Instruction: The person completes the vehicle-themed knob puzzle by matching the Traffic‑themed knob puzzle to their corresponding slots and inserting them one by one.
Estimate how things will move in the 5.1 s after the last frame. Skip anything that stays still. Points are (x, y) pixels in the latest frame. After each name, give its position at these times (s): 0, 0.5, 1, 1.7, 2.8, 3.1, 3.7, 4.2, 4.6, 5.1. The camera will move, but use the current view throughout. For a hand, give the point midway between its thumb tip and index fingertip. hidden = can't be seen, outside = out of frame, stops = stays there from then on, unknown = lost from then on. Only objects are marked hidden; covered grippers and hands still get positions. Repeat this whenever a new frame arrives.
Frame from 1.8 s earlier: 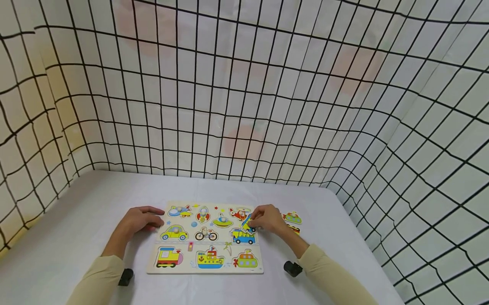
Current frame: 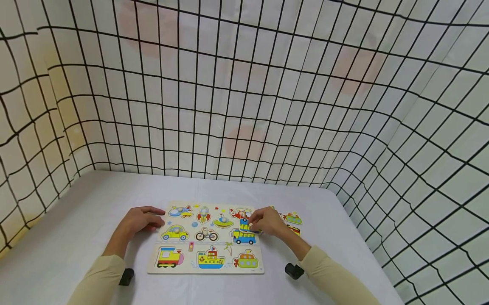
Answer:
blue bus puzzle piece: (245, 225) (247, 227) (246, 229) (245, 233) (244, 235) stops
right hand: (253, 225) (252, 225) (251, 226) (250, 231) (246, 234) (246, 234) (246, 235) (253, 218) (272, 205) (288, 213)

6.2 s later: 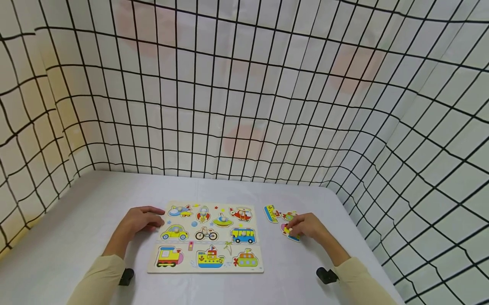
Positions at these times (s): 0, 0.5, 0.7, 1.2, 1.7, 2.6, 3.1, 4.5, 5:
yellow and red train puzzle piece: (291, 231) (289, 229) (284, 226) (256, 227) (217, 235) (188, 246) (185, 248) stops
right hand: (292, 230) (290, 227) (285, 223) (256, 223) (219, 232) (189, 242) (188, 245) stops

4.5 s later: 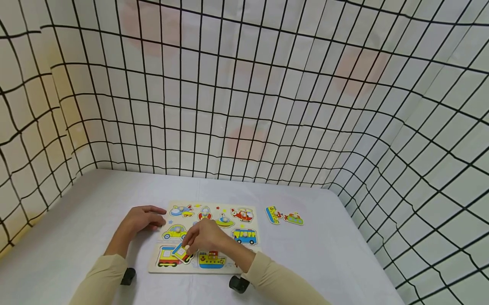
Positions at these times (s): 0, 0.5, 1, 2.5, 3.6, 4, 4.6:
yellow and red train puzzle piece: (182, 252) (183, 249) (182, 249) (169, 256) stops
right hand: (189, 248) (190, 248) (190, 248) (174, 256) (227, 221) (253, 205) (276, 202)

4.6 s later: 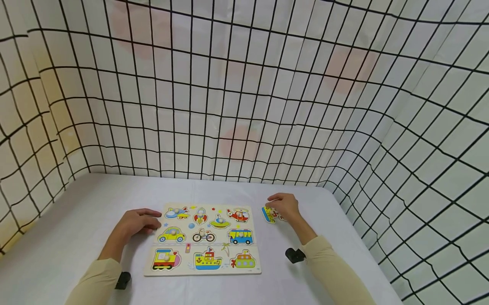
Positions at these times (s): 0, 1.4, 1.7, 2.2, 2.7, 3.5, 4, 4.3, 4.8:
yellow and blue ship puzzle piece: (269, 214) (269, 214) (269, 215) (261, 214) (248, 217) (223, 231) (212, 244) (211, 250) (209, 256)
right hand: (271, 202) (274, 212) (274, 212) (267, 211) (253, 213) (229, 229) (216, 242) (214, 246) (211, 252)

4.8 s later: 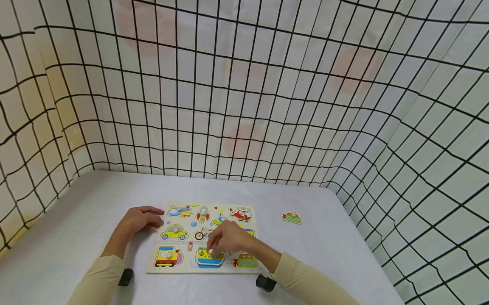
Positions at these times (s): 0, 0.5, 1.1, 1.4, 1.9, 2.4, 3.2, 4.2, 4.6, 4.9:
right hand: (213, 251) (212, 255) (212, 256) (213, 256) (213, 254) (222, 237) (254, 212) (291, 208) (294, 212) (295, 214)

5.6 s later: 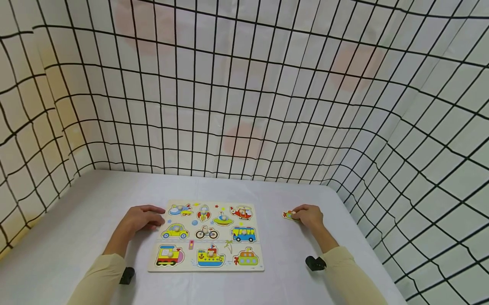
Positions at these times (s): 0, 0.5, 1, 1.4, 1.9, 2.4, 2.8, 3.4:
green submarine puzzle piece: (292, 215) (290, 217) (281, 220) (274, 223) (264, 234) (256, 242) (251, 253) (247, 257)
right hand: (296, 213) (294, 214) (286, 216) (278, 220) (268, 229) (259, 238) (254, 247) (251, 252)

